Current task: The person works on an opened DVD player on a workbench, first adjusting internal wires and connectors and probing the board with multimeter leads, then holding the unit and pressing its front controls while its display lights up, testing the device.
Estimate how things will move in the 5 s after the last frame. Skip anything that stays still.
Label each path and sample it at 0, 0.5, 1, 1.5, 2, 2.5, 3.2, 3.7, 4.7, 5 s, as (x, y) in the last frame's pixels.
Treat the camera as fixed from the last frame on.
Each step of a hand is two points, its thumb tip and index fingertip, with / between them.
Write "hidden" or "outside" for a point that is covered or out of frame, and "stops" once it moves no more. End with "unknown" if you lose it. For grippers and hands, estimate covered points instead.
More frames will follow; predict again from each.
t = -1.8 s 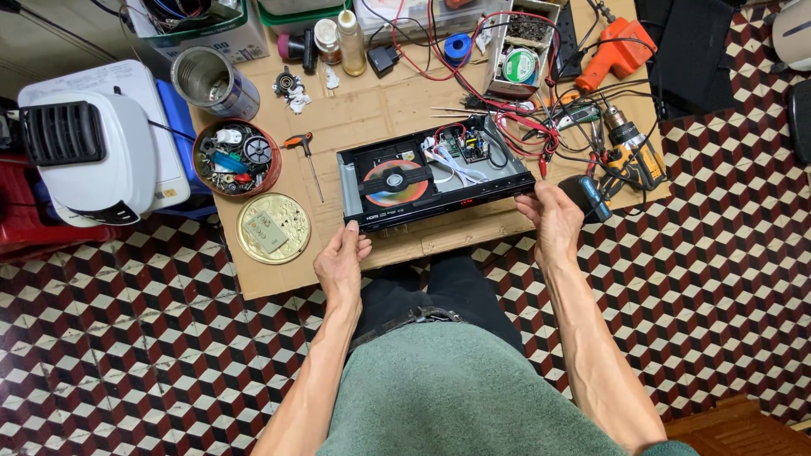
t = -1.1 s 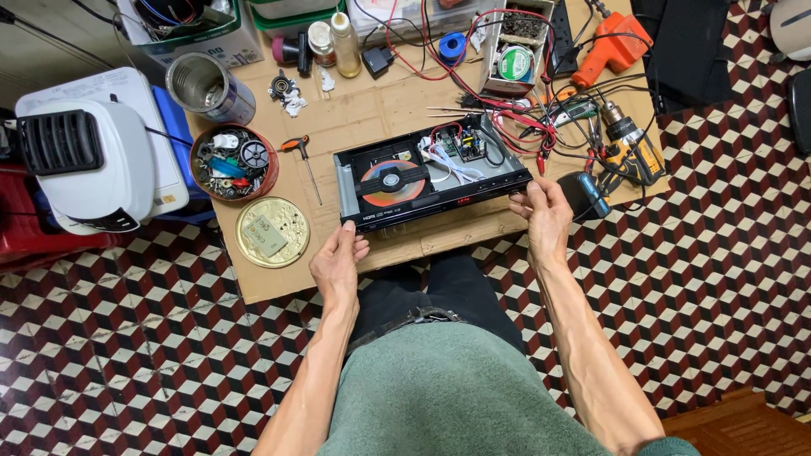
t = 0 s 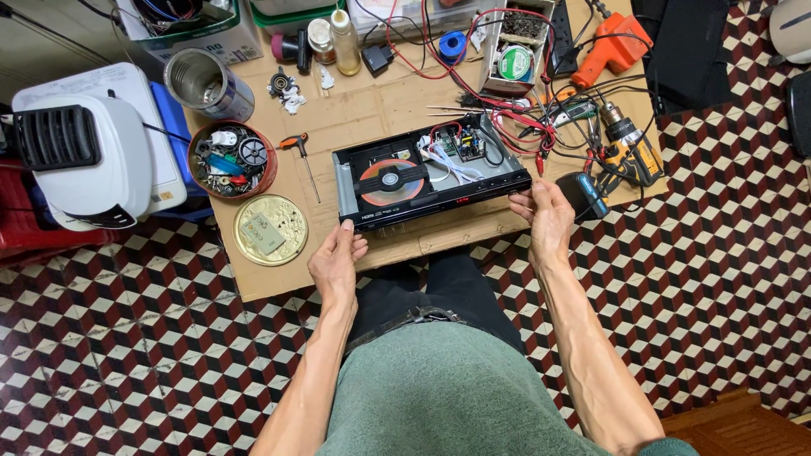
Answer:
left hand: (347, 225)/(348, 222) (347, 225)/(347, 222) (347, 225)/(346, 222) (347, 225)/(346, 223) (347, 225)/(347, 222) (346, 225)/(347, 222) (347, 225)/(348, 223) (345, 225)/(346, 223) (330, 224)/(352, 231) (330, 225)/(351, 230)

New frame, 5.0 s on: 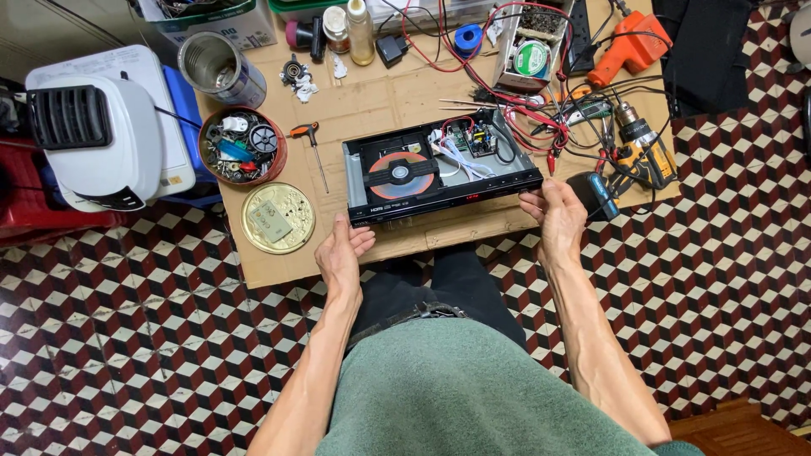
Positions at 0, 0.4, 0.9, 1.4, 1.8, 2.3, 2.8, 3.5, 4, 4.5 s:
opened black DVD player: (440, 167) (441, 168) (439, 172) (432, 192) (433, 190) (442, 196) (440, 194) (440, 189) stops
tangle of red and black test leads: (540, 123) (540, 123) (540, 123) (540, 123) (540, 123) (540, 123) (540, 123) (552, 97) (550, 120) (550, 120)
left hand: (338, 215)/(359, 222) (339, 216)/(359, 221) (341, 226)/(361, 233) (351, 235)/(363, 239) (346, 229)/(357, 230) (361, 223)/(375, 227) (360, 219)/(374, 222) (357, 215)/(376, 223) (359, 214)/(376, 219) (387, 247)/(381, 231)
right hand: (549, 182)/(539, 180) (549, 184)/(539, 182) (545, 191)/(536, 193) (524, 215)/(516, 217) (519, 222)/(519, 215) (524, 221)/(522, 218) (526, 215)/(520, 216) (563, 104)/(562, 104) (556, 167)/(555, 163) (542, 227)/(535, 226)

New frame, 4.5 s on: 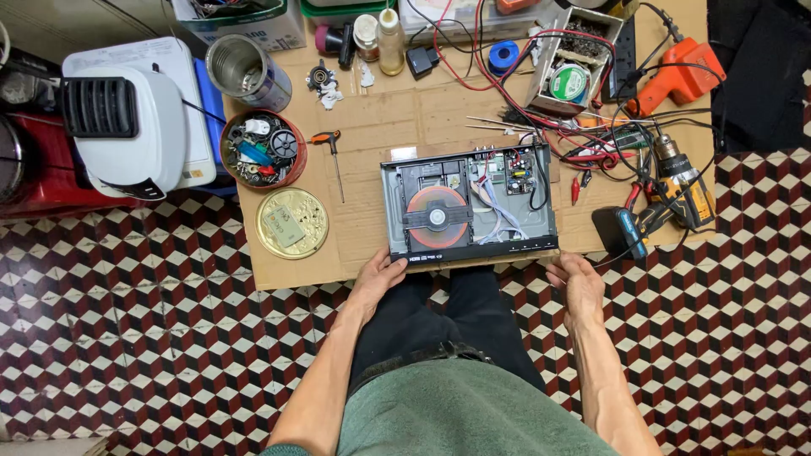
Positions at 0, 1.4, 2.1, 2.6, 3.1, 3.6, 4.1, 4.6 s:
opened black DVD player: (468, 205) (475, 193) (480, 194) (478, 193) (478, 195) (474, 197) stops
left hand: (404, 262)/(400, 243) (395, 247)/(400, 241) (387, 226)/(393, 231) (383, 225)/(392, 228) (387, 231)/(393, 231) (394, 245)/(399, 247) (401, 252)/(405, 247) (401, 253)/(402, 246)
right hand: (567, 257)/(559, 254) (587, 226)/(576, 222) (597, 207)/(587, 207) (591, 206)/(585, 205) (579, 213)/(583, 210) (553, 228)/(549, 238) (540, 237)/(539, 244) (540, 238)/(538, 246)

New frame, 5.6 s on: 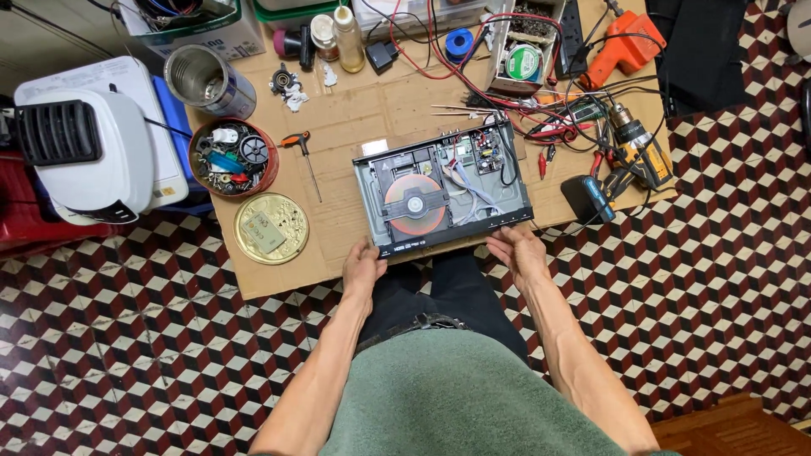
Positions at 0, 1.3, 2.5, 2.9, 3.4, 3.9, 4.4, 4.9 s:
left hand: (376, 250)/(368, 240) (379, 250)/(373, 233) (386, 249)/(384, 237) (385, 255)/(383, 243) (382, 254)/(378, 241) (381, 254)/(375, 238) (381, 253)/(376, 239) (383, 252)/(387, 245)
right hand: (506, 228)/(503, 231) (512, 237)/(528, 209) (517, 233)/(520, 213) (518, 230)/(519, 216) (516, 235)/(516, 220) (516, 235)/(522, 215) (516, 236)/(519, 218) (552, 209)/(544, 204)

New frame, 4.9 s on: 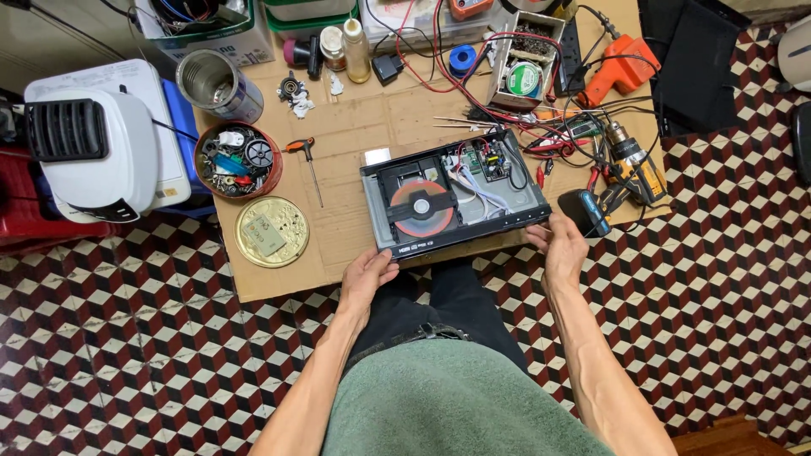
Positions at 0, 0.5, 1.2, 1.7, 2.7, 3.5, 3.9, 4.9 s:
opened black DVD player: (452, 193) (460, 179) (460, 176) (455, 168) (457, 155) (457, 169) (454, 179) (440, 191)
left hand: (388, 255)/(392, 249) (377, 226)/(373, 225) (378, 220)/(368, 217) (370, 208)/(365, 210) (362, 193)/(358, 199) (370, 209)/(367, 213) (381, 243)/(377, 236) (380, 256)/(371, 249)
right hand: (554, 217)/(545, 213) (566, 187)/(556, 184) (546, 182)/(563, 170) (524, 177)/(563, 156) (537, 158)/(551, 141) (541, 173)/(554, 157) (525, 200)/(529, 192) (489, 228)/(484, 230)

